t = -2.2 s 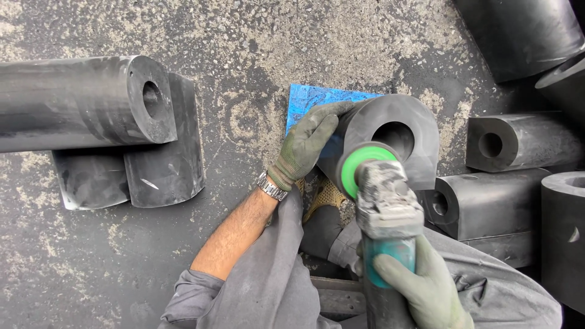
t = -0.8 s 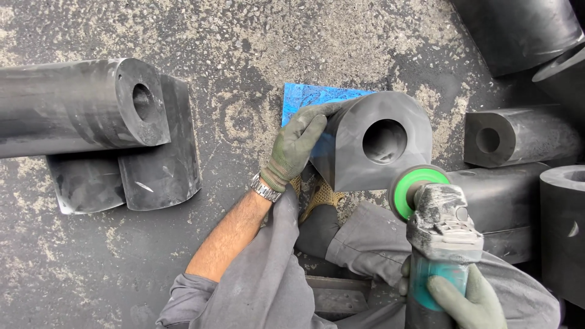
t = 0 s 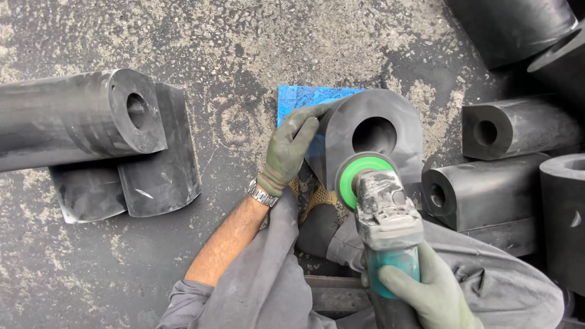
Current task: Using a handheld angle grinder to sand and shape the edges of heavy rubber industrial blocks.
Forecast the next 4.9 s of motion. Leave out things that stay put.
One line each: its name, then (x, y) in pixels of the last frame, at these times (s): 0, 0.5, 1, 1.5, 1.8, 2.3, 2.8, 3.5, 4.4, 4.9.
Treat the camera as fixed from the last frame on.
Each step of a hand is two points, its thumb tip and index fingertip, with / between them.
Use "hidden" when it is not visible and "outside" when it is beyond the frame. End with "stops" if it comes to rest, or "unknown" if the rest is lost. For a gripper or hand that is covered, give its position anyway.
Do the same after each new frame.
teal angle grinder with green disc: (388, 228) (482, 248) (391, 252) (392, 243) (402, 242) (417, 232) (414, 227) (370, 234) (418, 227) (420, 235)
left hand: (314, 124)/(320, 110) (361, 135)/(332, 86) (379, 122)/(415, 90) (378, 100)/(371, 93) (374, 98)/(372, 94) (377, 96)/(368, 101) (376, 96)/(373, 94) (374, 96)/(368, 97) (336, 79)/(353, 91) (337, 76)/(353, 92)
right hand: (395, 270)/(390, 232) (473, 288)/(449, 248) (389, 291)/(384, 259) (391, 280)/(384, 246) (399, 274)/(389, 245) (411, 263)/(399, 239) (407, 257)/(397, 236) (379, 267)/(372, 237) (409, 256)/(401, 234) (411, 267)/(402, 245)

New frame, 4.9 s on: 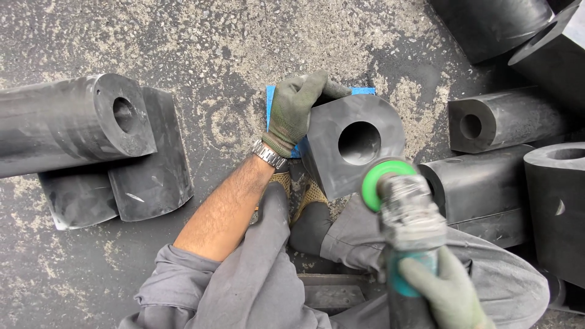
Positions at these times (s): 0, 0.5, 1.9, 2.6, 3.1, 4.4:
teal angle grinder with green disc: (412, 230) (423, 224) (395, 244) (363, 242) (376, 231) (408, 234)
D-shaped black rubber block with hole: (353, 147) (356, 147) (345, 131) (343, 138) stops
left hand: (321, 74)/(339, 89) (323, 73)/(341, 89) (345, 126)/(340, 52) (327, 100)/(327, 75) (325, 101)/(325, 82) (324, 101)/(324, 84)
right hand: (404, 263)/(395, 240) (413, 259)/(406, 233) (396, 284)/(390, 251) (370, 274)/(365, 245) (377, 259)/(369, 235) (399, 272)/(387, 246)

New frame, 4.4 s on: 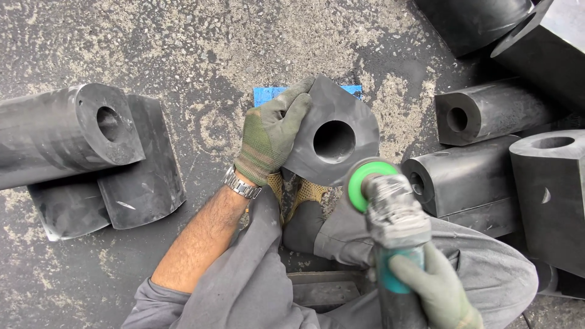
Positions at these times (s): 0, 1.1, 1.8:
teal angle grinder with green disc: (398, 228) (396, 233) (375, 217)
left hand: (306, 99)/(307, 82) (331, 118)/(348, 57) (348, 90)/(359, 73)
right hand: (389, 267)/(378, 241) (392, 264)/(377, 247) (374, 245)/(369, 227)

